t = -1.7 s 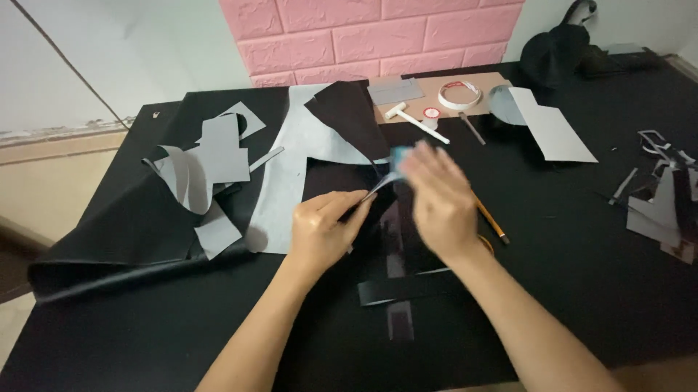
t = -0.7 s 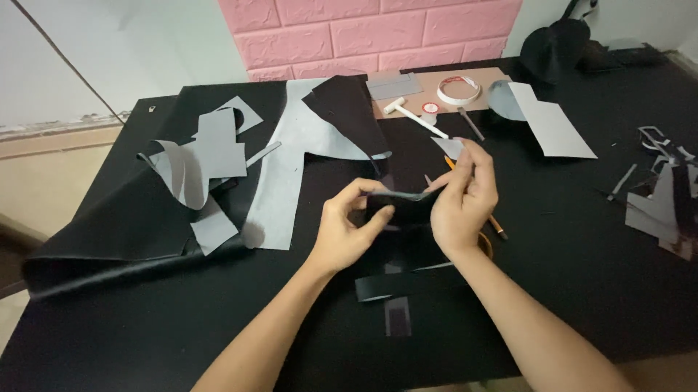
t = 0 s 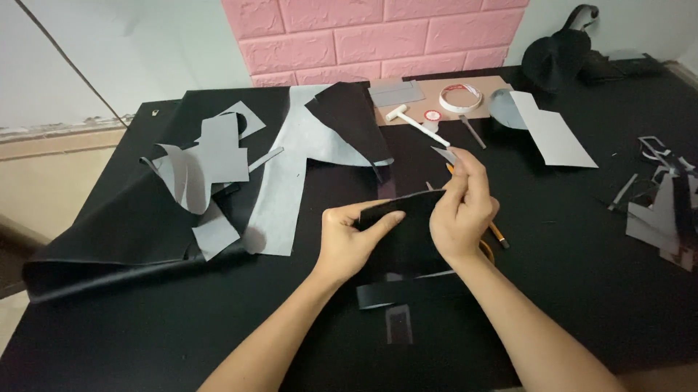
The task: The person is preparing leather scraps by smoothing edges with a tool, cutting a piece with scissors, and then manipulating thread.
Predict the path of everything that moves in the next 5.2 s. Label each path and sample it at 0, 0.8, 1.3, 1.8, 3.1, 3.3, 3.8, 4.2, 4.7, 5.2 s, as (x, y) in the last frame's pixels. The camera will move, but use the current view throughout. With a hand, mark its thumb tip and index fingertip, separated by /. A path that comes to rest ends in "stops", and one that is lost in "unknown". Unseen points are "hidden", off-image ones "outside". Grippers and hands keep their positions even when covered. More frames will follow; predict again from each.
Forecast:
black square leather piece: (404, 218) (389, 198) (376, 199) (372, 202) (374, 189) (356, 206) (391, 174) (377, 179) (373, 213) (356, 212)
small blue sandpaper square: (445, 156) (415, 156) (398, 163) (384, 169) (401, 164) (369, 185) (366, 191) (429, 155) (400, 208) (400, 208)
amber-handled scissors: (486, 250) (486, 250) (486, 250) (486, 250) (486, 250) (486, 250) (486, 250) (486, 250) (486, 250) (455, 233)
left hand: (407, 216)/(403, 205) (375, 201)/(377, 193) (372, 202)/(381, 198) (368, 208)/(375, 212) (365, 200)/(371, 191) (361, 203)/(370, 193) (361, 207)/(368, 213) (365, 199)/(370, 187) (370, 199)/(367, 196) (361, 209)/(347, 177)
right hand: (464, 168)/(452, 155) (431, 171)/(417, 160) (406, 184)/(389, 173) (394, 197)/(376, 188) (413, 185)/(395, 167) (383, 209)/(358, 195) (386, 208)/(359, 196) (438, 177)/(428, 151) (422, 194)/(411, 182) (473, 262)/(462, 232)

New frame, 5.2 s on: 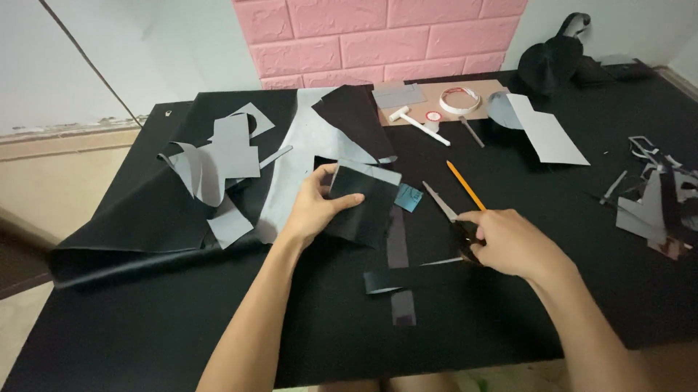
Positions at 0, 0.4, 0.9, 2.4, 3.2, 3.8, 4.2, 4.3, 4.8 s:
black square leather piece: (363, 205) (360, 203) (351, 198) stops
amber-handled scissors: (456, 221) (463, 199) (435, 202) stops
left hand: (368, 201)/(355, 172) (362, 188)/(360, 186) (350, 187)/(350, 182) (350, 185)/(350, 183) (347, 184)/(348, 189) (348, 183)/(350, 187) (348, 184)/(348, 188) stops
right hand: (473, 251)/(462, 225) (464, 223)/(471, 199) (456, 227)/(445, 196) (451, 218)/(440, 191) stops

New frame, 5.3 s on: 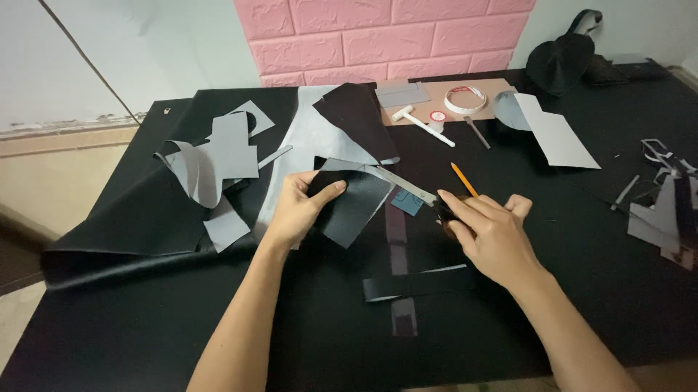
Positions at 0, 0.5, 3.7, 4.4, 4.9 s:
black square leather piece: (353, 203) (355, 204) (327, 211) stops
amber-handled scissors: (438, 204) (437, 203) (538, 219) stops
left hand: (350, 187)/(347, 193) (350, 188)/(348, 194) (50, 390)/(79, 386) (414, 222)/(408, 223) (404, 212)/(405, 188)
right hand: (453, 222)/(440, 193) (451, 222)/(441, 194) (543, 154)/(550, 148) (511, 140)/(531, 129) (468, 142)/(468, 145)

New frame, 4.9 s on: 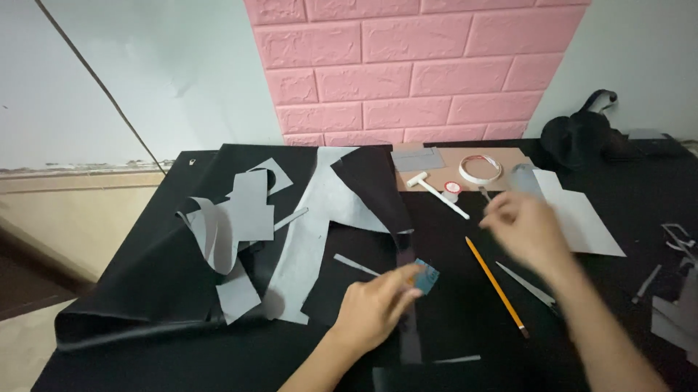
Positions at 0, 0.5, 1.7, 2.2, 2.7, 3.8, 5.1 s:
white thread spool with yellow ends: hidden (389, 273) (424, 285) (438, 270) (455, 310) stops
left hand: (418, 293)/(420, 268) (397, 281)/(407, 259) (410, 284)/(415, 280) (400, 274)/(400, 274) (439, 307)/(440, 308) (421, 313)/(420, 310) (423, 289)/(422, 274)
right hand: (484, 219)/(484, 221) (442, 287)/(440, 283) (434, 283)/(427, 270) (445, 275)/(445, 261) (443, 284)/(420, 260) (444, 275)/(436, 279) (435, 291)/(431, 285)

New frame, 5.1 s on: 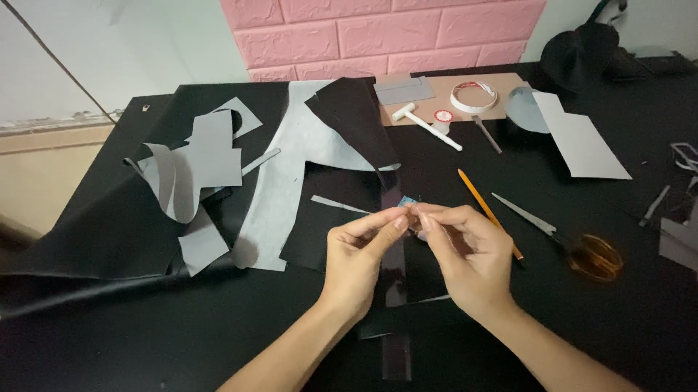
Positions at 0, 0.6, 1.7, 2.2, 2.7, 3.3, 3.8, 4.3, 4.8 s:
white thread spool with yellow ends: (440, 244) (440, 244) (440, 244) (440, 244) (440, 244) (440, 244) (440, 244) (425, 291) (412, 243)
sewing needle: hidden (411, 214) (410, 213) (410, 213) (410, 214) (407, 227) (374, 204) (323, 176) (297, 167)
left hand: (408, 221)/(406, 205) (409, 221)/(409, 206) (411, 221)/(409, 206) (411, 220)/(410, 205) (416, 223)/(414, 212) (393, 233)/(399, 216) (363, 207)/(367, 193) (312, 178)/(295, 166) (285, 164)/(260, 159)
right hand: (421, 220)/(416, 214) (420, 220)/(413, 218) (418, 220)/(411, 217) (415, 218)/(407, 211) (411, 220)/(403, 211) (468, 180)/(462, 176) (409, 247)/(416, 219) (423, 303)/(430, 250) (427, 261)/(429, 222)

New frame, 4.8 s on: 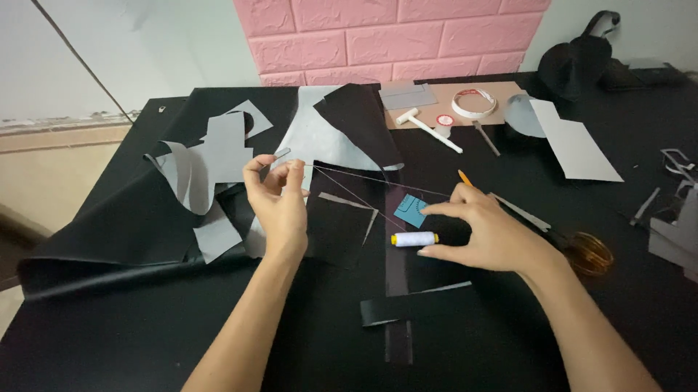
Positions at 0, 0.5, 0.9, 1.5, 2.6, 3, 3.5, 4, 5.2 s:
amber-handled scissors: (554, 231) (554, 231) (554, 231) (554, 231) (554, 231) (554, 231) (554, 231) (554, 231) (570, 228)
white thread spool with yellow ends: (414, 238) (424, 247) (428, 233) (445, 210) (465, 211) (476, 213) (476, 202) (481, 190) (480, 199)
left hand: (297, 162)/(273, 156) (288, 154)/(262, 149) (268, 149)/(242, 148) (254, 145)/(228, 152) (199, 148)/(176, 158) (188, 154)/(169, 166) (181, 162)/(170, 174) (177, 162)/(167, 173) (153, 172)/(140, 179)
right hand: (430, 255)/(431, 220) (439, 250)/(428, 242) (433, 254)/(430, 233) (449, 227)/(449, 210) (457, 218)/(454, 212) (469, 228)/(460, 213) (471, 215)/(466, 202) (478, 205)/(481, 187) (578, 256)/(580, 222)

